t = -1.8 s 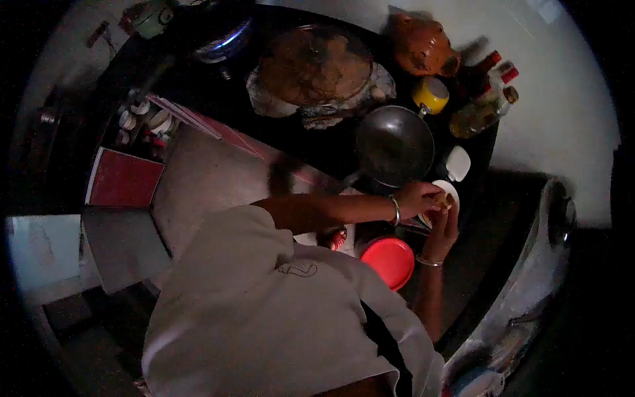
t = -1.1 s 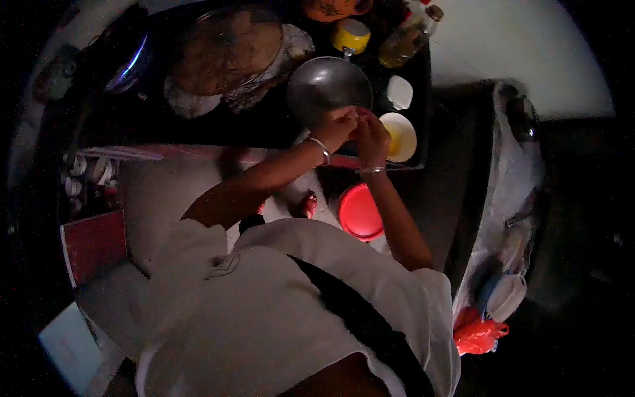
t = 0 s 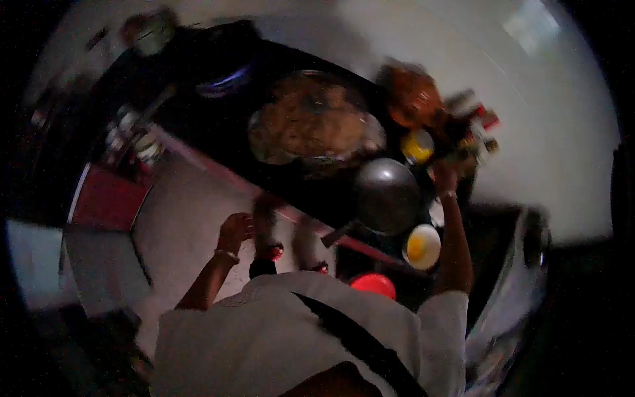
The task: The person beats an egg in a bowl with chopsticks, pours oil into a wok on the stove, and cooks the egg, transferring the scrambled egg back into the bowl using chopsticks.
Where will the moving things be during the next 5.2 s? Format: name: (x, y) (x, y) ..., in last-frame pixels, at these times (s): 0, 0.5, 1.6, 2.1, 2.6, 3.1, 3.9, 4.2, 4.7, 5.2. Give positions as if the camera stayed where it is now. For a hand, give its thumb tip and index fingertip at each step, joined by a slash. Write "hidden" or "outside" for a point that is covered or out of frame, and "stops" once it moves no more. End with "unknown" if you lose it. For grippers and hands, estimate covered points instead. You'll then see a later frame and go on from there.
cracked eggshell: hidden (434, 278) (300, 370) (264, 333) (229, 334) (177, 359) hidden hidden hidden hidden
left hand: (243, 216)/(248, 214) (251, 200)/(255, 203) (380, 248)/(376, 246) (397, 322)/(396, 323) (358, 369)/(357, 370) (313, 391)/(313, 391) outside outside outside outside
right hand: (435, 172)/(436, 166) (444, 283)/(441, 273) (303, 373)/(302, 373) (264, 336)/(261, 336) (224, 337)/(221, 335) (175, 360)/(174, 360) (151, 363)/(150, 361) (150, 358)/(149, 357) (148, 369)/(145, 363) (179, 337)/(177, 327)

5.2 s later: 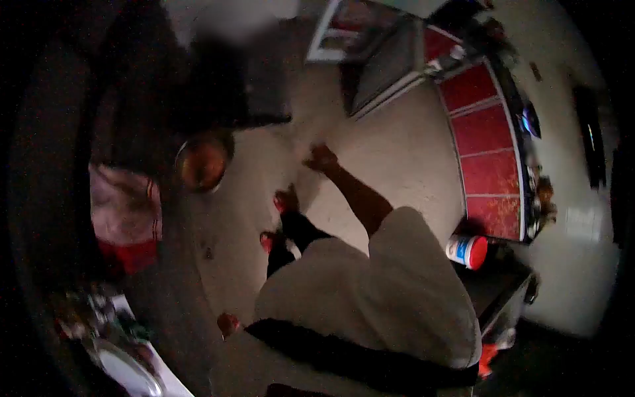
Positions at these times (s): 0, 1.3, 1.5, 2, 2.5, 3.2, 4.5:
left hand: (227, 310)/(229, 310) (479, 81)/(482, 79) (496, 48)/(495, 46) outside unknown
right hand: (304, 166)/(313, 152) (475, 185)/(473, 186) (477, 171)/(477, 174) (494, 131)/(491, 132) (490, 85)/(490, 87) (499, 86)/(498, 90) (558, 203)/(556, 200)

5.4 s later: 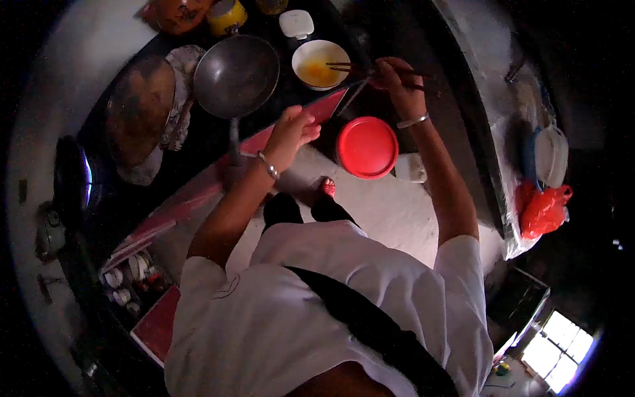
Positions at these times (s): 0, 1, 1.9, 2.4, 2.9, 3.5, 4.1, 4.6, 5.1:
white egg bowl: (320, 65) (316, 69) (320, 71) (318, 89) (285, 154) (177, 313) (137, 342) (105, 325) (83, 304)
pair of wooden chopsticks: (382, 75) (368, 52) (376, 51) (387, 72) (356, 108) (175, 290) (113, 328) (91, 320) (79, 289)
left hand: (304, 115)/(303, 109) (308, 84)/(305, 75) (318, 94)/(313, 84) (309, 110)/(299, 89) (273, 190)/(260, 166) (179, 344)/(169, 324) (139, 360)/(136, 348) (108, 339)/(105, 331) (84, 320)/(80, 309)
right hand: (385, 68)/(378, 63) (374, 40)/(367, 45) (381, 38)/(371, 44) (396, 47)/(383, 56) (356, 76)/(342, 81) (159, 283)/(161, 280) (103, 325)/(108, 324) (83, 315)/(87, 316) (76, 290)/(79, 287)

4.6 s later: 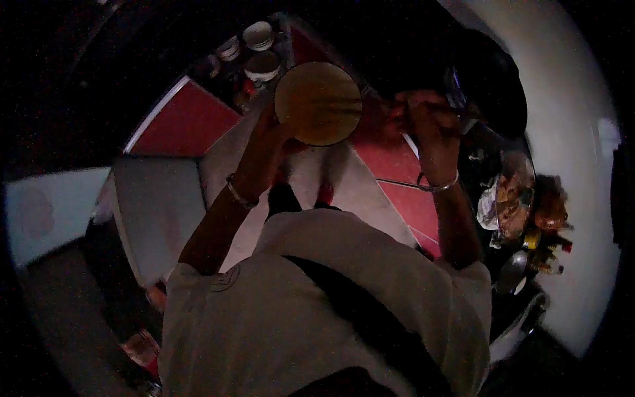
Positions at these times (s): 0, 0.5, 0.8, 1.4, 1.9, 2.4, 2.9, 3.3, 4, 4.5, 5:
white egg bowl: (317, 103) (331, 17) (348, 14) (374, 9) (375, 14) (375, 7) (373, 7) stops
pair of wooden chopsticks: (387, 107) (402, 82) (410, 81) (404, 82) (404, 66) (403, 58) (402, 58) (404, 62) (407, 51) (408, 49) (395, 31)
left hand: (297, 119)/(293, 93) (305, 16)/(318, 9) (327, 7)/(340, 5) (357, 3)/(367, 1) (359, 5)/(362, 6) outside outside outside/(360, 0) outside/(363, 1) outside/(362, 0) (355, 3)/(362, 6)
right hand: (414, 99)/(401, 102) (403, 51)/(400, 55) (409, 46)/(408, 46) (423, 41)/(419, 43) (422, 23)/(417, 26) (421, 19)/(416, 24) (421, 14)/(414, 19) (414, 16)/(411, 22) (414, 4)/(409, 9) (412, 1)/(411, 4) outside

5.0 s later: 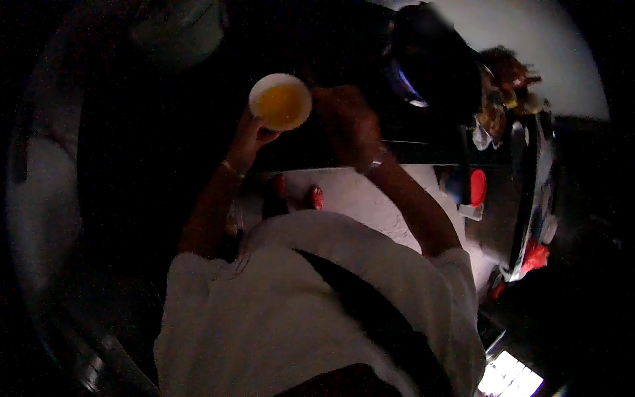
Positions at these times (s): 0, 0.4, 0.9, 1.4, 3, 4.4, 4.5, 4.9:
white egg bowl: (280, 102) (282, 98) (291, 109) stops
pair of wooden chopsticks: (322, 94) (270, 89) (295, 107) (311, 99) stops
clear cooking oil bottle with yellow label: (532, 104) (532, 104) (532, 104) (532, 104) (533, 107) (572, 169) stops
small gold bottle cap: hidden hidden hidden hidden (547, 97) (585, 145) stops
left hand: (269, 119)/(266, 104) (281, 129)/(279, 110) (239, 122)/(233, 107) (406, 211)/(407, 197) (393, 255)/(389, 254) unknown
right hand: (326, 113)/(322, 101) (279, 124)/(275, 111) (362, 170)/(354, 155) (479, 240)/(482, 235) (534, 100)/(534, 97) (575, 163)/(574, 163) stops

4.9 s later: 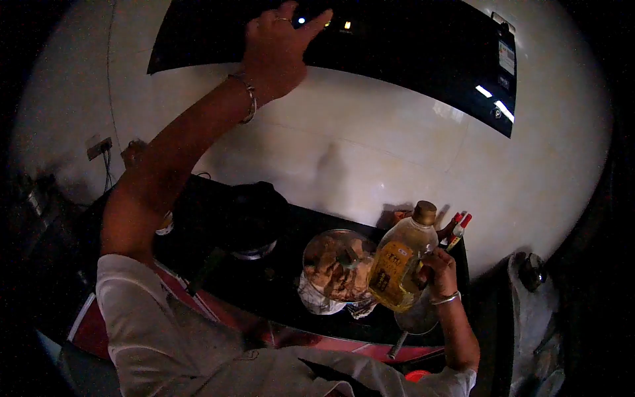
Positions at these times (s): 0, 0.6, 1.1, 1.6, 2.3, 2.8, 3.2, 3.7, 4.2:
clear cooking oil bottle with yellow label: (403, 261) (401, 259) (398, 259) (385, 251) (336, 248) (322, 229) (316, 223) (311, 216) (309, 216)
small gold bottle cap: (426, 208) (421, 207) (417, 208) (391, 200) (311, 201) (201, 195) (156, 263) (151, 280) (154, 277)
left hand: (288, 50)/(332, 12) (293, 53)/(330, 8) (319, 48)/(360, 20) (357, 178)/(378, 163) (317, 209)/(313, 209) (201, 198)/(203, 198) (154, 258)/(156, 259) (149, 271)/(151, 273) (151, 270)/(154, 273)
right hand: (428, 257)/(426, 257) (425, 255)/(426, 253) (420, 257)/(422, 254) (403, 244)/(401, 248) (348, 239)/(346, 242) (310, 209)/(318, 214) (294, 204)/(304, 207) (288, 196)/(297, 198) (286, 196)/(296, 197)

